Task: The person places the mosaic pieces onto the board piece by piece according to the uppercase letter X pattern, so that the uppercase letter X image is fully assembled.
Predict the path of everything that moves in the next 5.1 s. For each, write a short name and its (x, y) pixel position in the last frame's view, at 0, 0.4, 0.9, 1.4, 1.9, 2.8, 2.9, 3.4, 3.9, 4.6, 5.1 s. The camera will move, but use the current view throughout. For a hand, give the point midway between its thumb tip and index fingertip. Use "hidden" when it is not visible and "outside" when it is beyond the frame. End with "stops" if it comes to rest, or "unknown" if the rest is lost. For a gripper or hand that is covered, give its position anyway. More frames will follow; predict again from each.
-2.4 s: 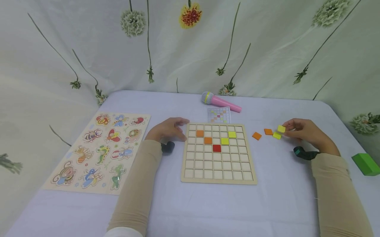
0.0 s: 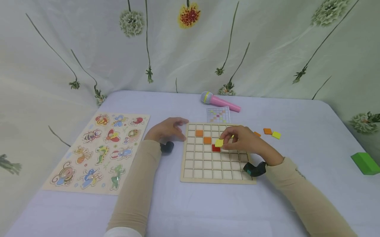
yellow square mosaic tile: (219, 143) (212, 153) (208, 155) stops
orange square mosaic tile: (257, 134) (257, 134) (257, 134) (257, 134) (257, 135) (256, 136) (256, 137) (250, 136) (240, 139) (229, 153) (226, 155)
right hand: (214, 144) (208, 154) (204, 156) (206, 154) (227, 139) (249, 136) (249, 137) (243, 138) (233, 140) (222, 155) (219, 158)

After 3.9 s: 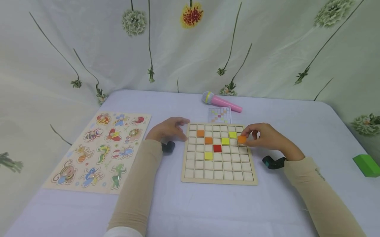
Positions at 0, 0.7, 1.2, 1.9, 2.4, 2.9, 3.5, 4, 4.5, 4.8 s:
orange square mosaic tile: (242, 140) (230, 153) (227, 156) stops
yellow square mosaic tile: (278, 136) (278, 136) (278, 136) (278, 136) (278, 136) (278, 136) (279, 137) (272, 141) (259, 136) (247, 136)
right hand: (234, 141) (223, 155) (221, 158) (225, 152) (248, 133) (269, 129) (272, 136) (267, 142) (253, 137) (242, 137)

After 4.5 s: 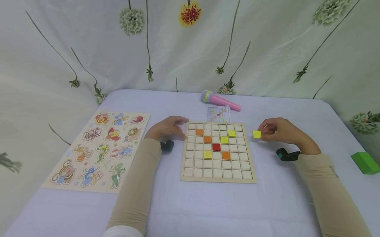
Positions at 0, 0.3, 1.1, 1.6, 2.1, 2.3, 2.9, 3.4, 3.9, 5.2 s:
yellow square mosaic tile: (257, 134) (246, 134) (221, 148) (209, 158) (201, 162) stops
right hand: (252, 136) (241, 136) (217, 150) (206, 160) (197, 163) (195, 164) (200, 159) (219, 142) (251, 123) (260, 134)

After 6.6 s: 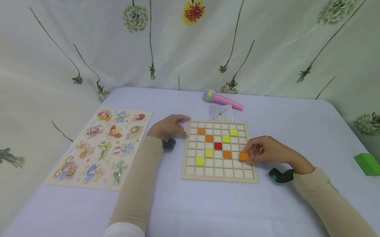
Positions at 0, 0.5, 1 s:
orange square mosaic tile: (244, 156) (238, 164) (237, 163)
right hand: (238, 158) (233, 166) (231, 166)

